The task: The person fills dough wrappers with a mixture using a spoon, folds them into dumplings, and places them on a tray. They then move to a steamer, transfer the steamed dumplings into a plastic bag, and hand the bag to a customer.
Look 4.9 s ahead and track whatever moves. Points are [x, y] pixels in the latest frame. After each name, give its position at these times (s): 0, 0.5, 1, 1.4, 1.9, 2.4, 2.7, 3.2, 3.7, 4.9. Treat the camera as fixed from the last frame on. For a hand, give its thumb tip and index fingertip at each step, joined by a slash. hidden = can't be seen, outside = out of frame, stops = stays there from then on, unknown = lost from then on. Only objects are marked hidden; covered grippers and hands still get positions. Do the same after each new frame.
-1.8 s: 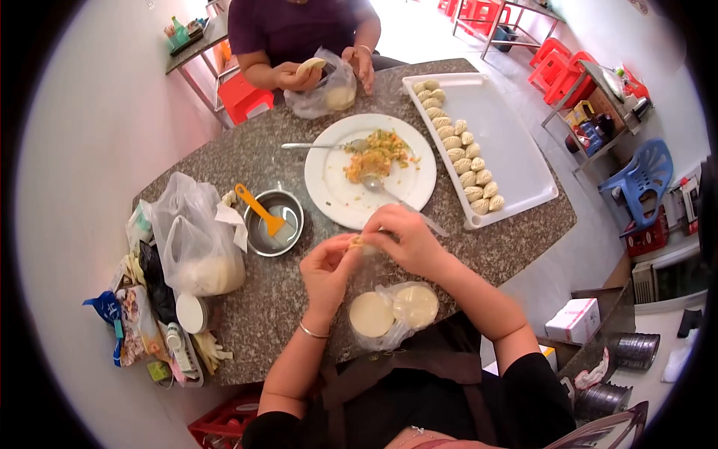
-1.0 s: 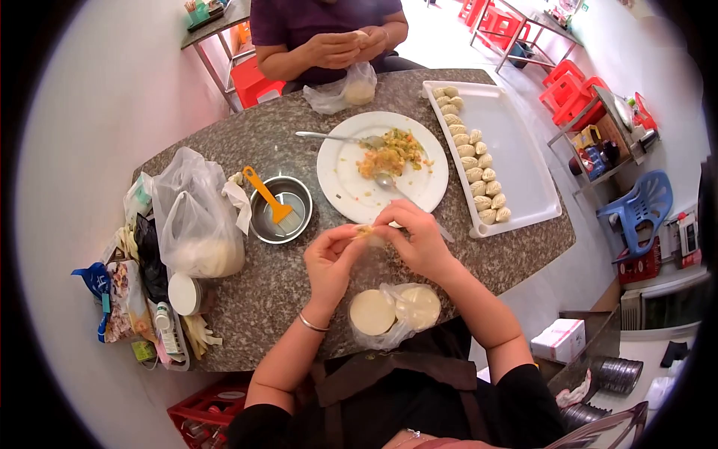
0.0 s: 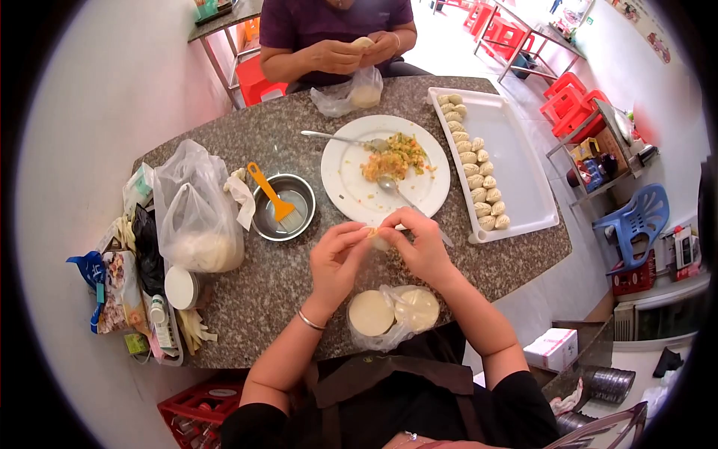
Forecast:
pleated dumpling: [378, 239] [374, 241] [382, 246] [379, 246] [368, 245] [368, 243] [373, 242] [404, 209] [480, 131] [474, 132]
dough wrapper / dumpling: hidden hidden hidden hidden hidden hidden hidden [375, 314] [380, 317] [345, 278]
metal spoon: [402, 195] [402, 195] [402, 195] [402, 195] [402, 195] [402, 195] [402, 195] [402, 195] [402, 195] [426, 193]
left hand: [366, 243]/[366, 231] [366, 242]/[366, 235] [371, 248]/[374, 240] [367, 245]/[368, 238] [358, 238]/[361, 232] [360, 240]/[361, 232] [357, 237]/[370, 225] [364, 233]/[369, 224] [369, 315]/[369, 299] [332, 281]/[338, 263]
right hand: [383, 234]/[387, 230] [379, 239]/[382, 233] [380, 240]/[385, 234] [379, 238]/[383, 234] [372, 234]/[375, 230] [370, 234]/[373, 231] [388, 223]/[382, 213] [403, 223]/[400, 201] [478, 125]/[484, 128] [448, 223]/[444, 209]

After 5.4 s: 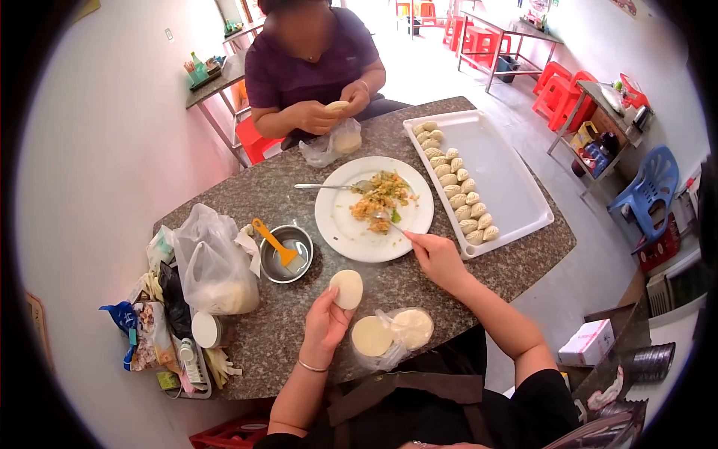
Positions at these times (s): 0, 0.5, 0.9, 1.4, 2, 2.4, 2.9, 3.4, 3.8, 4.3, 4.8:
dough wrapper / dumpling: [346, 288] [367, 275] [363, 265] [362, 270] [357, 270] [355, 272] [346, 262] [357, 266] [358, 269] [363, 273] [366, 271]
metal spoon: [394, 226] [399, 228] [386, 266] [393, 237] [389, 258] [389, 256] [389, 232] stops
left hand: [334, 288]/[343, 278] [347, 270]/[366, 263] [337, 257]/[365, 253] [341, 265]/[359, 257] [339, 265]/[355, 256] [337, 268]/[353, 262] [346, 269]/[343, 248] [360, 278]/[350, 257] [360, 279]/[358, 267] stops
right hand: [414, 246]/[407, 235] [420, 250]/[413, 240] [414, 282]/[404, 271] [419, 262]/[411, 250] [415, 276]/[407, 265] [415, 279]/[405, 267] [406, 250]/[400, 239] [373, 267]/[369, 257] [372, 267]/[369, 260] [370, 269]/[371, 264] [374, 268]/[378, 263]

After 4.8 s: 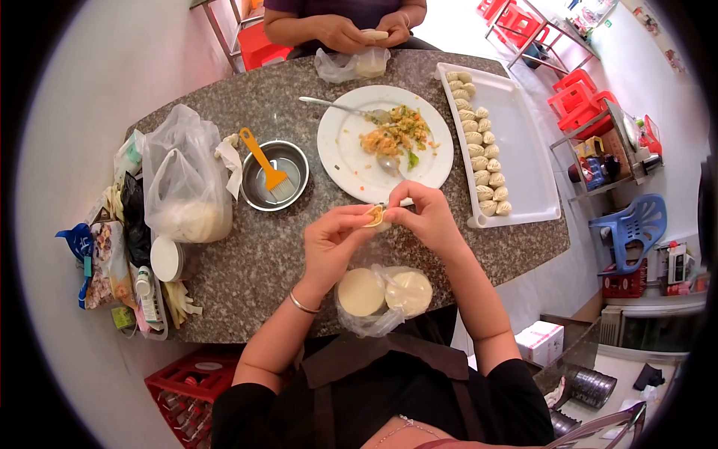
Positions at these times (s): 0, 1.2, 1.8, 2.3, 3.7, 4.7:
right hand: [386, 217]/[390, 210] [382, 214]/[386, 203] [383, 209]/[386, 202] [377, 217]/[381, 210] [376, 216]/[379, 210] [372, 210]/[377, 205]

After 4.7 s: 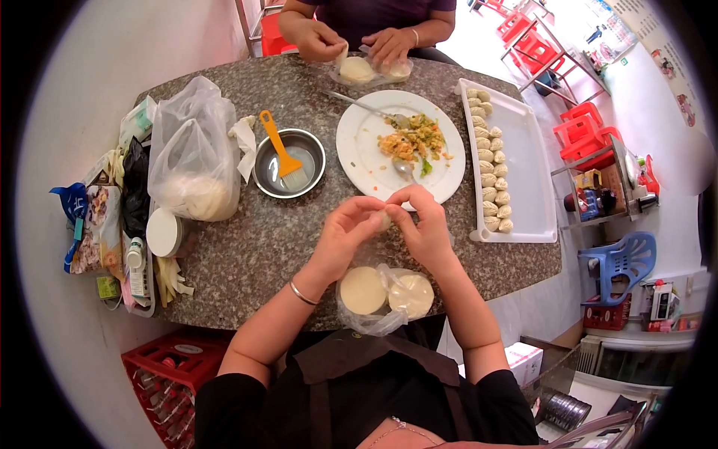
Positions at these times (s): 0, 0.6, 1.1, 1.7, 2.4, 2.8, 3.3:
dough wrapper / dumpling: [383, 220] [386, 220] [499, 110] [492, 121] [504, 124] stops
round dough wrapper: hidden [363, 290] [363, 290] [363, 290] [366, 291] [365, 292] [379, 221]
metal spoon: [412, 178] [412, 178] [412, 178] [412, 178] [419, 182] [435, 178] [414, 198]
left hand: [378, 217]/[382, 206] [373, 206]/[389, 197] [380, 213]/[387, 202] [374, 211]/[383, 203] [363, 290]/[367, 278] [361, 291]/[364, 283] [365, 214]/[383, 210]
right hand: [390, 210]/[395, 206] [396, 222]/[395, 192] [502, 108]/[503, 105] [499, 119]/[498, 119] [443, 210]/[442, 191] [455, 205]/[452, 194] [439, 230]/[435, 215]

